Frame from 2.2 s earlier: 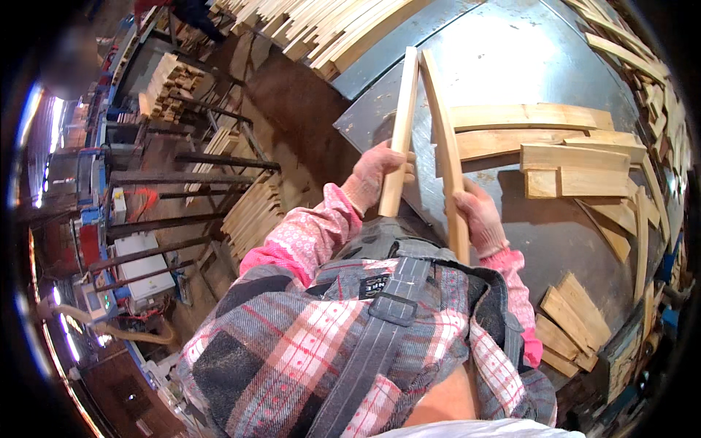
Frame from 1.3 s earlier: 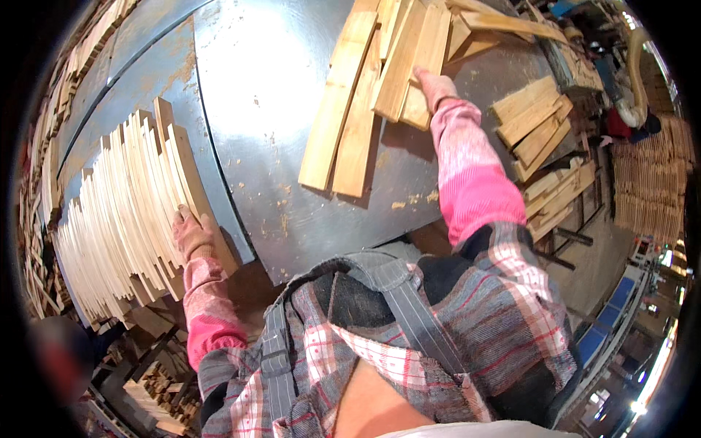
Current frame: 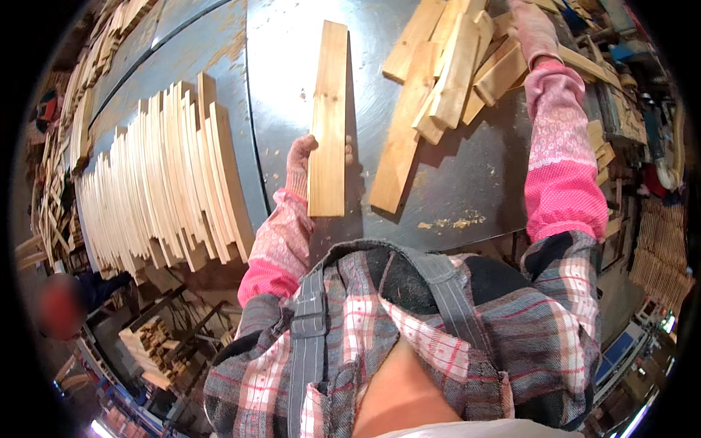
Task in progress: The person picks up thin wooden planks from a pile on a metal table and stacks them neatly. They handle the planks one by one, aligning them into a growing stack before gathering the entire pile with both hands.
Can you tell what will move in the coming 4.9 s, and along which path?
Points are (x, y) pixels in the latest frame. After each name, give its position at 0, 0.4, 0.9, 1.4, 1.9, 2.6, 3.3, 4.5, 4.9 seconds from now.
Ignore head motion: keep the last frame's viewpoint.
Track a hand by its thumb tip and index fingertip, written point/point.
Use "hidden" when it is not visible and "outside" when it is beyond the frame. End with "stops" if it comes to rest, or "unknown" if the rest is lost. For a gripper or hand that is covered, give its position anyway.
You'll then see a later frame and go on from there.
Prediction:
flat pale wooden plank: (329, 118) (324, 122) (323, 130) (299, 136) (218, 159) (222, 178) hidden hidden hidden
long tan wooden plank: (403, 126) (403, 126) (403, 126) (403, 126) (405, 127) (339, 122) (244, 150) stops
short curved wooden plank: (456, 68) (458, 73) (475, 76) (327, 153) (240, 159) (238, 180) hidden hidden hidden
tan wooden plank: hidden hidden hidden hidden hidden hidden (486, 83) (346, 168) (328, 145)
pale wooden plank: hidden hidden hidden hidden hidden hidden (462, 37) (346, 126) (331, 113)
left hand: (314, 137)/(348, 138) (315, 140)/(340, 145) (318, 152)/(331, 153) (329, 166)/(310, 161) (248, 179)/(218, 166) (297, 166)/(269, 148) (251, 176)/(228, 157) (356, 156)/(371, 156) (341, 149)/(346, 153)
right hand: (498, 14)/(509, 18) (445, 98)/(464, 99) (446, 98)/(458, 92) (346, 208)/(351, 177) (386, 167)/(391, 158) (345, 196)/(357, 161) (480, 82)/(483, 91) (391, 195)/(376, 195) (354, 196)/(354, 175)

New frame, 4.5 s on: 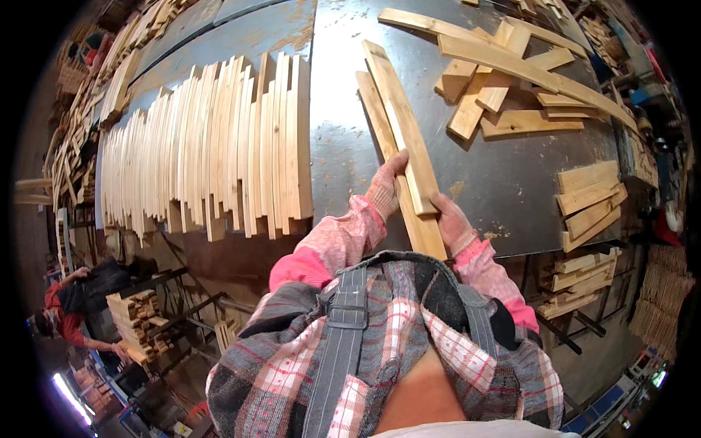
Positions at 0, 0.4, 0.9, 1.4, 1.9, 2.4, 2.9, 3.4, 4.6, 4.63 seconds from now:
tan wooden plank: (394, 164) (380, 142) (323, 112) (280, 118) (302, 120) hidden hidden hidden hidden hidden
pale wooden plank: (401, 126) (387, 113) (334, 107) (288, 104) (314, 100) hidden hidden hidden hidden hidden
curved pale wooden plank: hidden (452, 72) (452, 72) (408, 42) (433, 29) (505, 62) (499, 88) (445, 104) (333, 133) (332, 136)
left hand: (407, 153)/(418, 158) (392, 146)/(394, 153) (327, 148)/(314, 134) (299, 155)/(283, 136) (327, 149)/(304, 130) (330, 138)/(306, 110) (329, 132)/(308, 106) (369, 133)/(359, 100) (338, 136)/(325, 107) (339, 143)/(322, 113)
right hand: (433, 195)/(417, 196) (397, 191)/(398, 175) (404, 141)/(405, 117) (467, 59)/(460, 45) (464, 60)/(467, 52) (359, 132)/(366, 125) (483, 96)/(491, 104) (439, 129)/(446, 127) (340, 187)/(347, 173) (341, 184)/(346, 170)

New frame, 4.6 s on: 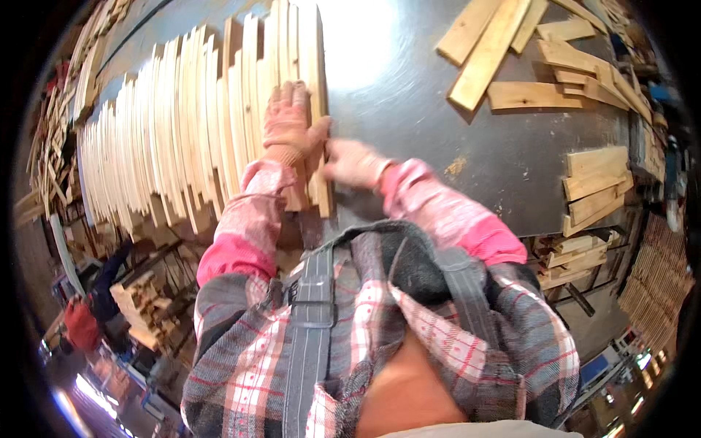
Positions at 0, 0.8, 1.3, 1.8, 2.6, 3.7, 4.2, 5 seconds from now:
row of curved wooden planks: (199, 129) (199, 129) (199, 129) (199, 129) (199, 129) (199, 129) (199, 129) (180, 134)
curved pale wooden plank: (315, 107) (321, 135) (321, 135) hidden hidden hidden hidden hidden
long curved wooden plank: (490, 49) (477, 73) (392, 154) (225, 263) (199, 320) hidden hidden hidden
left hand: (324, 114)/(302, 80) (327, 117)/(298, 86) (288, 108)/(280, 97) (206, 248)/(202, 235) (200, 319)/(201, 316) (189, 295)/(190, 290) (200, 186)/(189, 165) (288, 129)/(255, 101)
right hand: (327, 163)/(333, 143) (477, 97)/(472, 90) (405, 149)/(389, 139) (327, 267)/(311, 244) (303, 275)/(302, 256) (271, 283)/(276, 264) (329, 157)/(341, 144) (276, 102)/(304, 109)

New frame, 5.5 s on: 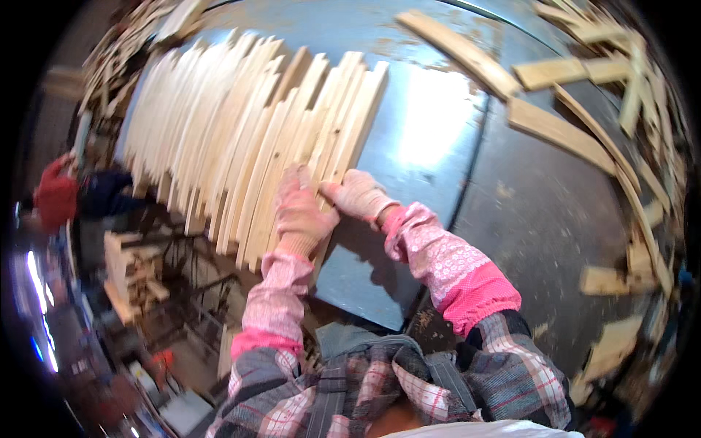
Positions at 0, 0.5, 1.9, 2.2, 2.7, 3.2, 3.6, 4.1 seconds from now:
row of curved wooden planks: (252, 142) (242, 126) stops
curved tan wooden plank: (460, 53) (463, 56) (600, 289) (610, 249) (568, 95) (590, 204) (558, 287) (391, 198)
curved wooden plank: (561, 134) (561, 134) (574, 226) (580, 224) (548, 72) (558, 171) (527, 246) (390, 167)
wooden plank with dark-marked end: hidden hidden (629, 239) (629, 239) (627, 237) (613, 236) (525, 257) (403, 176)
left hand: (333, 202)/(302, 164) (315, 199)/(279, 165) (526, 271)/(529, 257) (555, 243)/(543, 227) (554, 81)/(544, 74) (540, 183)/(527, 170) (516, 274)/(489, 236) (384, 216)/(352, 179)
right hand: (330, 187)/(343, 192) (497, 95)/(510, 79) (541, 248)/(529, 246) (552, 261)/(544, 253) (613, 243)/(612, 244) (579, 271)/(578, 259) (490, 301)/(492, 287) (496, 303)/(494, 292)

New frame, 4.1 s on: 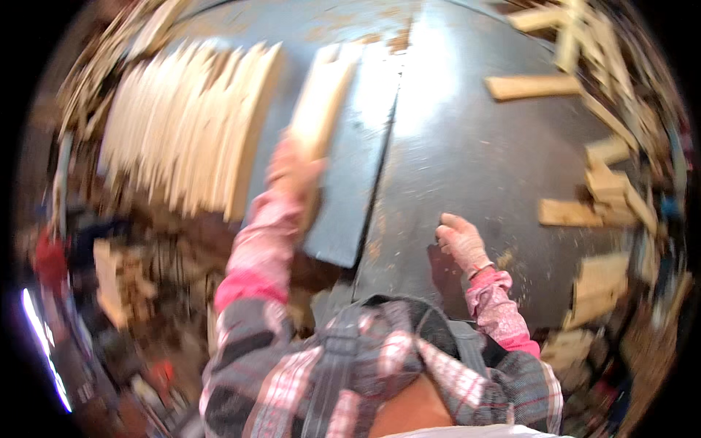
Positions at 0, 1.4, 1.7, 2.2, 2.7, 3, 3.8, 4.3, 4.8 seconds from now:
long arched wooden plank: (533, 87) (616, 74) (628, 68) hidden hidden hidden hidden hidden hidden
long curved wooden plank: (608, 118) (608, 118) (608, 118) (608, 118) (607, 126) (599, 119) (591, 152) (524, 147) (457, 187)
wide curved wooden plank: (638, 210) (638, 210) (638, 210) (638, 210) (634, 208) (626, 230) (600, 215) (565, 207) (555, 264)
short tan wooden plank: hidden (619, 217) (619, 217) (619, 217) (619, 217) (619, 217) (597, 200) (560, 187) (583, 210)
flat pale wooden plank: (608, 150) (608, 150) (608, 150) (608, 150) (608, 150) (608, 150) (579, 187) (531, 206) (536, 211)
knotty wooden plank: hidden (601, 183) (601, 183) (601, 183) (601, 183) (601, 183) (608, 195) (574, 195) (567, 206)
long plank with dark knot: (575, 214) (575, 214) (575, 214) (575, 214) (575, 214) (575, 214) (571, 232) (521, 278) (517, 281)
left hand: (320, 161)/(293, 136) (595, 106)/(576, 102) (609, 156)/(595, 134) (605, 162)/(592, 142) (593, 124)/(585, 110) (584, 110)/(584, 93) (569, 179)/(560, 178) (500, 199)/(497, 203) (408, 260)/(425, 257)
right hand: (440, 229)/(438, 221) (533, 253)/(526, 251) (566, 273)/(563, 275) (622, 220)/(622, 225) (628, 209)/(631, 207) (622, 235)/(620, 230) (588, 217)/(580, 221) (549, 209)/(554, 209) (570, 230)/(566, 227)

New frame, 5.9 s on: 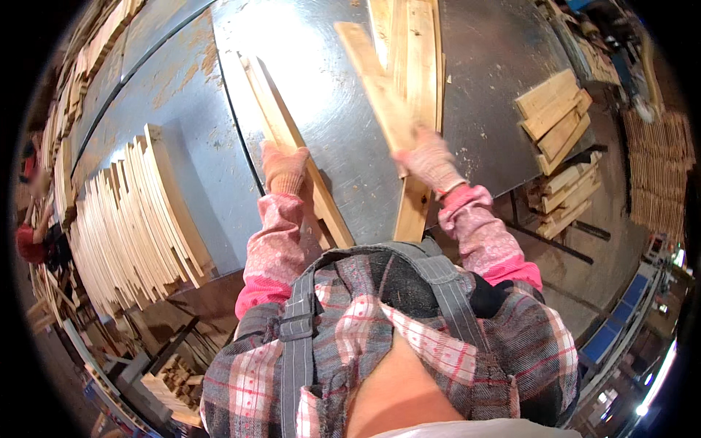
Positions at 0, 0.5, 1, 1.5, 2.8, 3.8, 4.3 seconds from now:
long curved wooden plank: (279, 148) (274, 136) (168, 197) hidden hidden hidden hidden
wide curved wooden plank: (300, 153) (292, 143) (184, 196) hidden hidden hidden hidden
flat pale wooden plank: (380, 93) (304, 135) (194, 194) hidden hidden hidden hidden
knotty wooden plank: (422, 71) (423, 68) (407, 80) (235, 152) hidden hidden hidden
long plank with dark knot: (418, 181) (418, 181) (418, 181) (418, 181) (421, 161) (495, 104) (495, 104)
curved wooden plank: hidden (399, 53) (399, 53) (399, 53) (399, 53) (399, 53) (470, 65)
curved tan wooden plank: hidden hidden (430, 66) (430, 66) (194, 187) stops
left hand: (306, 150)/(270, 148) (310, 147)/(259, 137) (198, 207)/(180, 209) (254, 160)/(244, 154) (206, 200)/(187, 195) (377, 116)/(366, 104) (377, 105)/(355, 95)
right hand: (390, 155)/(404, 128) (402, 130)/(436, 95) (410, 139)/(403, 127) (280, 208)/(283, 186) (399, 187)/(436, 166) (448, 118)/(479, 106) (474, 132)/(462, 110)

